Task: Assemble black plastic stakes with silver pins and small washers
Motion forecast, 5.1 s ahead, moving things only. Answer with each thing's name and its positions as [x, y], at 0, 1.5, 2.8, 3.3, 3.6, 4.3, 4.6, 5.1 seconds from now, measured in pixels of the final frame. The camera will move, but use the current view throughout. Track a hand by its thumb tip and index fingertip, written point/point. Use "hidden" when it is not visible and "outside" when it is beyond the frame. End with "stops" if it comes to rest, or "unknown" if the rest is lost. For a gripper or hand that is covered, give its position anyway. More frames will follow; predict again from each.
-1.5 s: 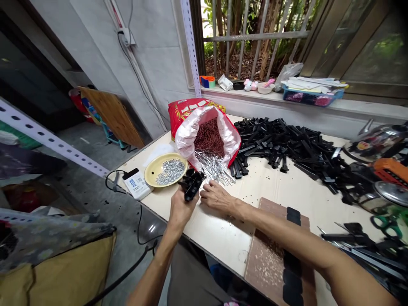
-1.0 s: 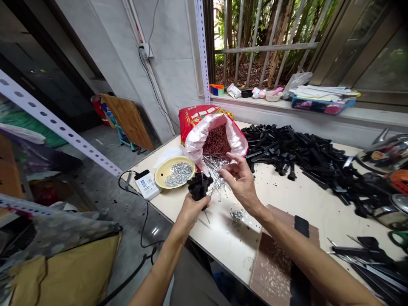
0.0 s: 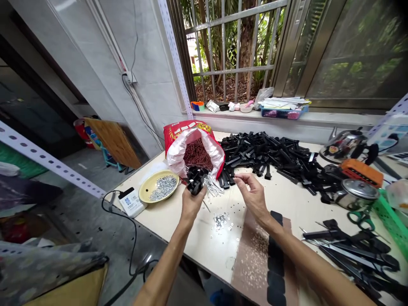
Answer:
bundle of black stakes with pins: [195, 180] [227, 176] hidden hidden hidden hidden hidden hidden
black plastic stake with pin: hidden hidden [271, 254] [279, 244] [259, 227] [272, 229] [273, 232] [267, 231]
left hand: [208, 189]/[203, 191] [237, 181]/[235, 179] [277, 261]/[283, 242] [204, 208]/[206, 210] [214, 208]/[214, 212] [239, 215]/[237, 217] [241, 215]/[238, 218] [244, 217]/[242, 219]

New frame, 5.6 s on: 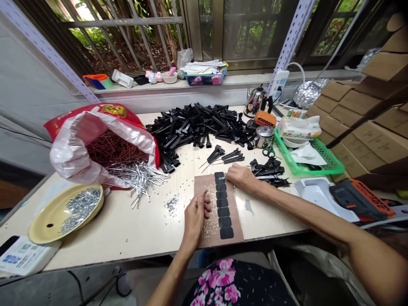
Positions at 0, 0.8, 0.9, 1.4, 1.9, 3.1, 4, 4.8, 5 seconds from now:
black plastic stake with pin: [242, 178] [243, 202] [245, 202] [249, 177] [252, 180] hidden hidden hidden hidden
black plastic stake with pin: [215, 156] [215, 156] [215, 156] [215, 156] [215, 156] [205, 189] [205, 201] [215, 199] [217, 200]
left hand: [203, 196]/[208, 193] [200, 197]/[205, 192] [201, 197]/[205, 192] [199, 197]/[205, 193] [198, 197]/[204, 194] [164, 222]/[169, 218] [171, 208]/[173, 208] [185, 203]/[185, 204] [188, 200]/[189, 201]
right hand: [228, 183]/[228, 186] [229, 212]/[229, 216] [230, 211]/[231, 215] [247, 184]/[246, 186] [247, 186]/[250, 189] [185, 194]/[180, 193] [185, 205]/[181, 205] [194, 202]/[194, 203] [197, 200]/[198, 202]

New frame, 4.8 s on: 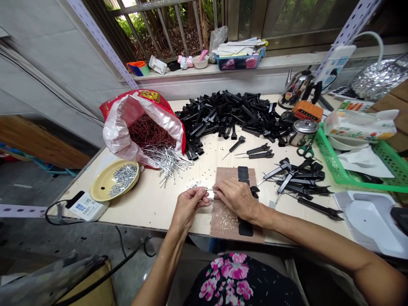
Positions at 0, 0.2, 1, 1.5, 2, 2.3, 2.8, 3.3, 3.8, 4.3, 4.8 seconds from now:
black plastic stake with pin: [236, 191] [238, 192] [270, 175] [287, 164] hidden hidden hidden hidden hidden hidden hidden
black plastic stake with pin: hidden hidden hidden hidden [270, 170] [270, 171] [268, 193] [274, 188] [290, 198] hidden hidden
left hand: [208, 190]/[207, 191] [211, 188]/[211, 189] [226, 181]/[225, 176] [226, 183]/[223, 176] [225, 183]/[223, 176] [226, 184]/[222, 176] [226, 183]/[222, 176] [225, 183]/[222, 176] [223, 184]/[221, 176] [184, 182]/[184, 177] [185, 208]/[189, 204]
right hand: [217, 191]/[216, 191] [220, 189]/[220, 191] [253, 168]/[253, 169] [272, 153]/[270, 154] [254, 174]/[254, 176] [257, 181]/[256, 188] [251, 199]/[249, 201] [257, 196]/[256, 200] [272, 199]/[274, 203] [225, 155]/[226, 157] [218, 151]/[213, 148]

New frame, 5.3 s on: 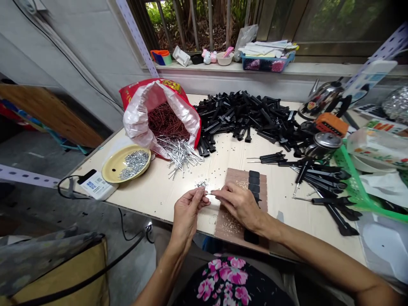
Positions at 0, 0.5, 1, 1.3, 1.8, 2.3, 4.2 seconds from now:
black plastic stake with pin: [235, 198] [245, 198] [256, 199] [258, 200] [278, 196] hidden hidden
left hand: [205, 191]/[205, 190] [215, 193]/[215, 191] [223, 194]/[219, 192] [227, 193]/[224, 192] [237, 190]/[236, 186] [234, 187]/[229, 178] [277, 174]/[276, 170]
right hand: [220, 197]/[212, 194] [228, 196]/[220, 193] [235, 197]/[232, 196] [238, 196]/[237, 198] [257, 189]/[253, 189] unknown

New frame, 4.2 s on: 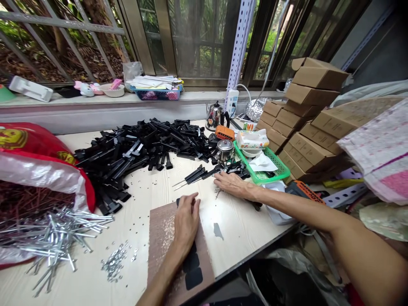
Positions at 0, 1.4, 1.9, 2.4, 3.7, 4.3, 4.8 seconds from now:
large bunch of assembled black stakes: [237, 171] [237, 179] [307, 225] [289, 286] hidden hidden hidden
small bunch of assembled black stakes: hidden hidden [247, 182] [247, 182] [222, 187] [219, 164] [280, 208]
left hand: [198, 199]/[198, 193] [189, 179]/[191, 178] [197, 177]/[194, 176] [194, 178]/[194, 178] [192, 179]/[193, 179] [185, 171]/[187, 169] [178, 186]/[180, 183]

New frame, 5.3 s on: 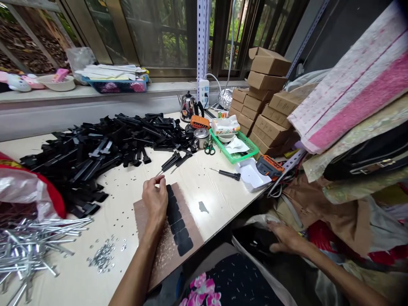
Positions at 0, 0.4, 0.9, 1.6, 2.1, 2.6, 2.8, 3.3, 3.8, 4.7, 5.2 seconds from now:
black plastic stake with pin: [229, 174] [224, 171] [184, 165] [272, 234] hidden hidden hidden hidden hidden hidden hidden
black plastic stake with pin: [170, 161] [170, 161] [170, 161] [170, 161] [170, 161] [172, 167] [164, 166] [158, 213] [157, 219] [168, 218] [170, 215]
left hand: [162, 179]/[164, 177] [157, 182]/[159, 179] [139, 199]/[142, 195] [169, 204]/[169, 197] [126, 226]/[129, 221] [82, 273]/[89, 264] [114, 262]/[122, 253] [120, 249]/[126, 246] [116, 244]/[122, 242] [133, 236]/[140, 238] [134, 232]/[141, 236]

